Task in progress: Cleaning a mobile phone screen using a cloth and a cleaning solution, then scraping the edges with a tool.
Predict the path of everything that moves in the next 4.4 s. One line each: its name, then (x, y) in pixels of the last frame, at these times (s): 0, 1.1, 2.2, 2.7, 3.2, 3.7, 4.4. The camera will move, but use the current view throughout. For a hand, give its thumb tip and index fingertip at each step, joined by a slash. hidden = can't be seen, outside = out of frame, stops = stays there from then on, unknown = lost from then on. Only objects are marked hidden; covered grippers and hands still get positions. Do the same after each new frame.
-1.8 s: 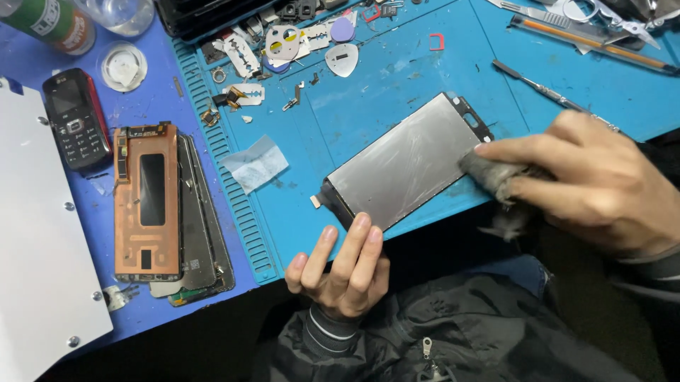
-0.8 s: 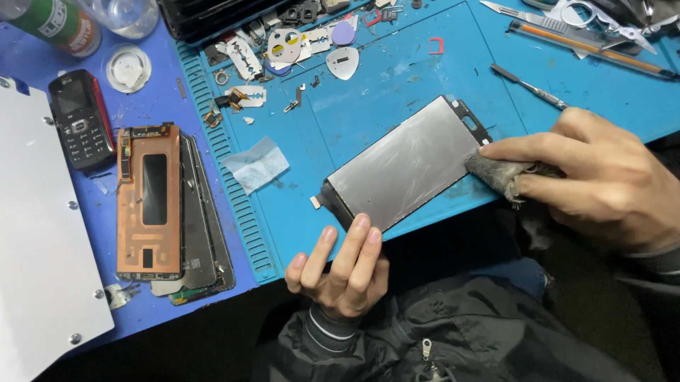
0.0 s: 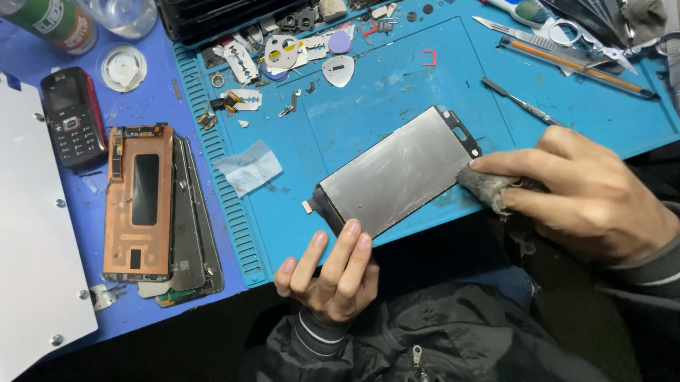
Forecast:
dirty gray cleaning cloth: (486, 188) (453, 183) (478, 171) (481, 173) (477, 175) (473, 184) (484, 182)
right hand: (505, 205)/(505, 200) (471, 186)/(479, 190) (493, 187)/(492, 181) (492, 200)/(485, 187) (494, 202)/(496, 191) (497, 203)/(491, 197) (494, 210)/(490, 192)

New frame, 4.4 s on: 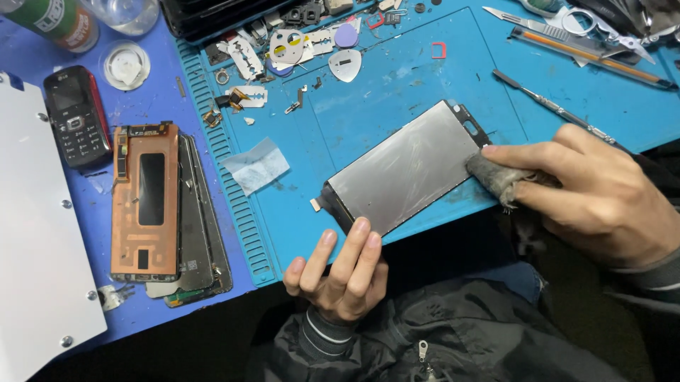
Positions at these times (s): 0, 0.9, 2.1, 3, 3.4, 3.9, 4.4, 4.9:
dirty gray cleaning cloth: (495, 179) (471, 203) (491, 185) (476, 195) (478, 175) (468, 186) (452, 189) (448, 196)
right hand: (506, 208)/(502, 190) (500, 214)/(502, 209) (506, 200)/(505, 195) (496, 208)/(501, 197) (507, 193)/(502, 184) (501, 207)/(493, 192) (484, 210)/(468, 189) (486, 211)/(474, 195)

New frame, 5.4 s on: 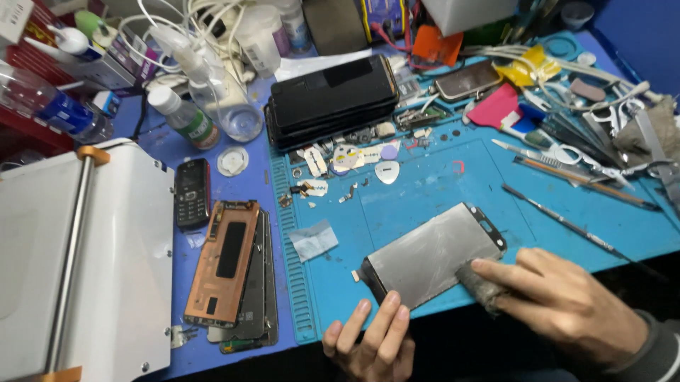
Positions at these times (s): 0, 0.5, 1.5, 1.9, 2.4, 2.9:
dirty gray cleaning cloth: (480, 285) (487, 292) (488, 292) (513, 280) (497, 296) (480, 311)
left hand: (396, 333)/(405, 314) (393, 329)/(405, 325) stops
right hand: (512, 303)/(503, 289) (514, 296)/(514, 288) (519, 298)/(514, 290) (529, 297)/(528, 292) (513, 308)/(517, 303) (511, 317)/(512, 312)

